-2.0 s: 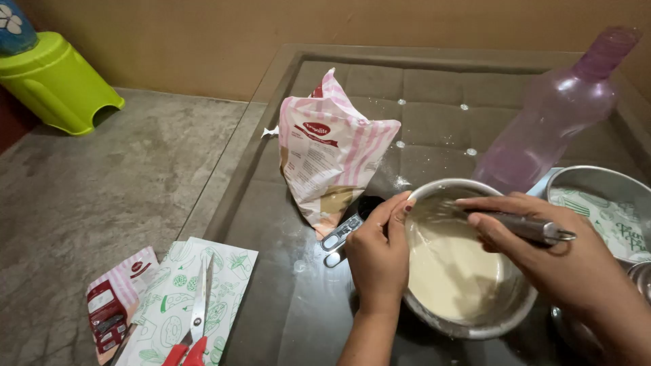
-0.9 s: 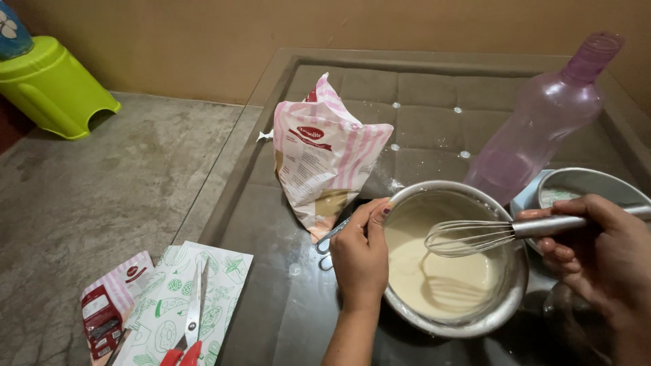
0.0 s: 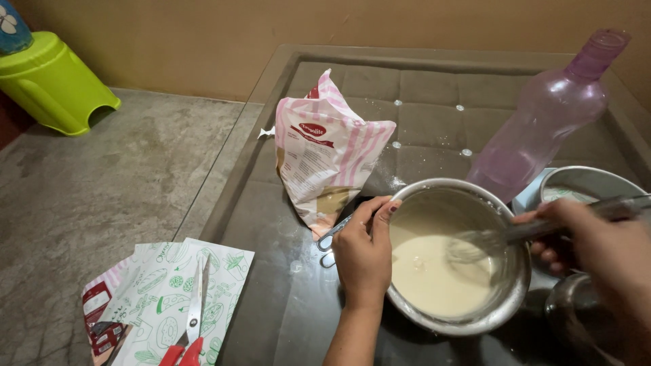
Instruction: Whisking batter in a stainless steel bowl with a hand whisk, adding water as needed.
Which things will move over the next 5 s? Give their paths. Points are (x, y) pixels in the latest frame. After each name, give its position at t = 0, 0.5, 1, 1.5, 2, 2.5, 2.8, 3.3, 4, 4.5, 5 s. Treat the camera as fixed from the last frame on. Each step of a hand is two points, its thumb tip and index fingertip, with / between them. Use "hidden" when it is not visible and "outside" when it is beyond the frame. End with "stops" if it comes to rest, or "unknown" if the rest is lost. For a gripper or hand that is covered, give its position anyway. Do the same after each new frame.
steel hand whisk: (524, 232) (467, 224) (529, 218) (522, 216) (455, 223) (443, 226) (470, 253) (471, 250) (440, 229) (442, 230) (465, 248)
stainless steel bowl of batter: (456, 256) (451, 255) (451, 254) (452, 255) (445, 252) (442, 253) (446, 254) stops
left hand: (392, 203)/(387, 200) (379, 205)/(386, 200) (378, 203)/(383, 201) (379, 203)/(384, 201) (374, 209)/(375, 204) (368, 212)/(371, 212) (369, 213)/(373, 213) (372, 212)/(377, 215) stops
right hand: (547, 208)/(521, 225) (508, 206)/(475, 221) (602, 192)/(551, 205) (590, 189)/(545, 202) (445, 217)/(432, 212) (439, 219)/(430, 220) (459, 243)/(461, 261) (458, 241)/(460, 258) (426, 225)/(427, 222) (431, 222)/(421, 225) (469, 229)/(452, 243)

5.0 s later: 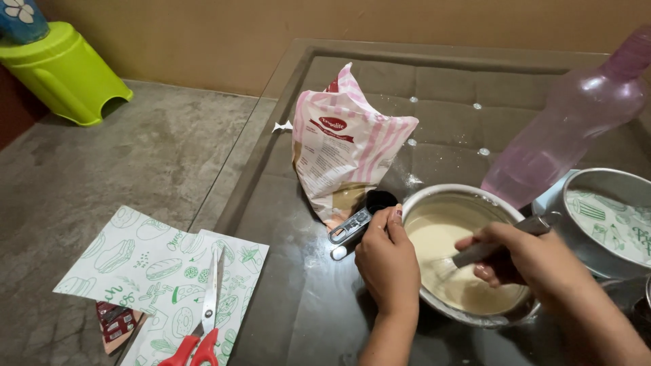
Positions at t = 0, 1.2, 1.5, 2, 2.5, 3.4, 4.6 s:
steel hand whisk: (483, 249) (515, 224) (506, 275) (516, 283) (529, 280) (472, 246) (475, 268)
right hand: (487, 230)/(469, 244) (504, 217)/(512, 233) (495, 267)/(499, 276) (509, 274)/(514, 277) (520, 267)/(525, 279) (466, 233)/(446, 241) (448, 274)/(451, 271)

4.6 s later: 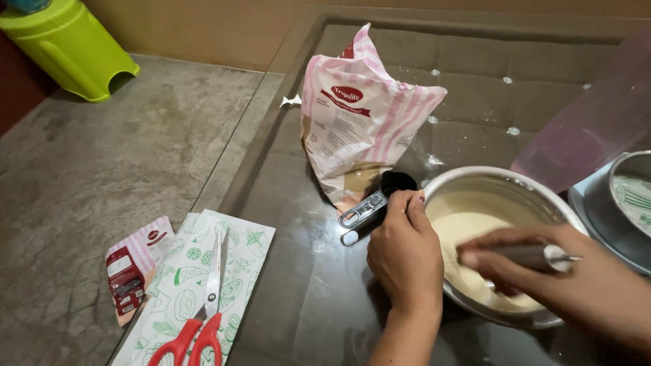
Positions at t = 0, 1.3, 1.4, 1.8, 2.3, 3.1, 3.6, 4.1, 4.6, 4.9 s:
steel hand whisk: (503, 257) (509, 240) (515, 234) (516, 239) (540, 233) (560, 277) (556, 278) (531, 261) (499, 241) (569, 252)
stainless steel bowl of batter: (500, 245) (496, 251) (489, 252) (490, 258) (496, 259) (498, 255) (501, 256) (499, 252) (500, 254) (501, 257)
left hand: (416, 198)/(419, 198) (420, 247)/(408, 214) (420, 246)/(404, 212) (416, 231)/(408, 209) (423, 232)/(416, 204) (419, 230)/(410, 204) (422, 232)/(410, 200) (421, 231)/(409, 201) (422, 235)/(410, 205) (422, 234)/(412, 206)
right hand: (473, 263)/(474, 259) (490, 241)/(510, 230) (494, 239)/(512, 229) (510, 235)/(504, 231) (529, 232)/(522, 223) (554, 268)/(551, 270) (537, 273)/(539, 278) (529, 250)/(515, 261) (493, 231)/(475, 230) (574, 239)/(557, 247)

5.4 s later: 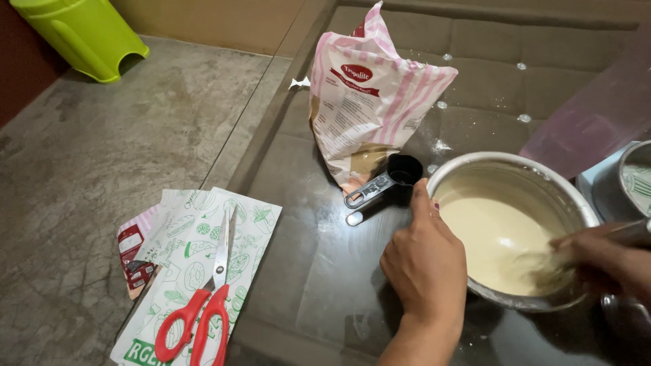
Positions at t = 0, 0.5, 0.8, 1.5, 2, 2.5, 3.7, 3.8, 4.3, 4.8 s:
steel hand whisk: (580, 254) (562, 259) (522, 215) (519, 228) (572, 209) (580, 254) (511, 221) (515, 225) (570, 214) (548, 246)
right hand: (559, 253)/(559, 252) (556, 255)/(546, 259) (507, 207)/(496, 205) (507, 221)/(494, 222) (563, 211)/(556, 212) (574, 251)/(572, 251) (497, 214)/(489, 210) (504, 215)/(490, 214) (553, 210)/(558, 229) (537, 230)/(526, 239)

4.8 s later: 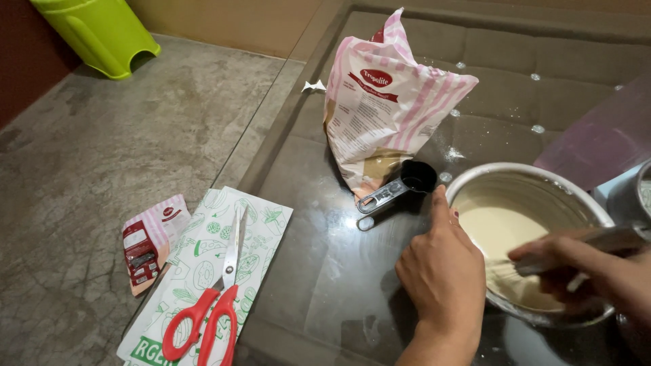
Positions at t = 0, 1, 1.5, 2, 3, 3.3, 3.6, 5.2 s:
steel hand whisk: (554, 257) (563, 226) hidden hidden (601, 254) (556, 264) (595, 241) hidden
right hand: (545, 241)/(532, 249) (613, 211)/(590, 224) unknown

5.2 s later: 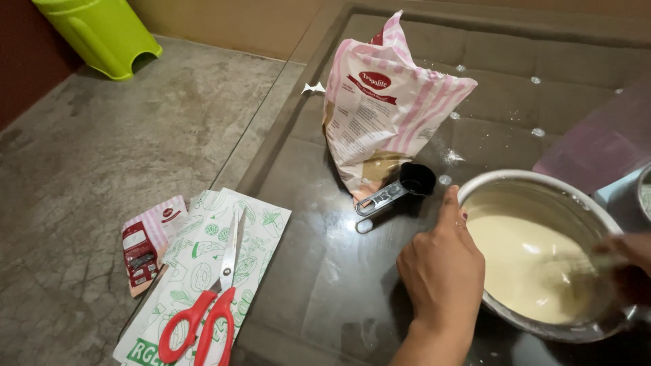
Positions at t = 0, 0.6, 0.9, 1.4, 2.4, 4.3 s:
steel hand whisk: hidden (593, 244) (557, 266) (550, 262) (546, 261) (571, 222)
left hand: (462, 215)/(454, 190) (463, 218)/(453, 191) (459, 217)/(450, 192) (460, 217)/(450, 192) (459, 216)/(449, 192) (441, 213)/(408, 189)

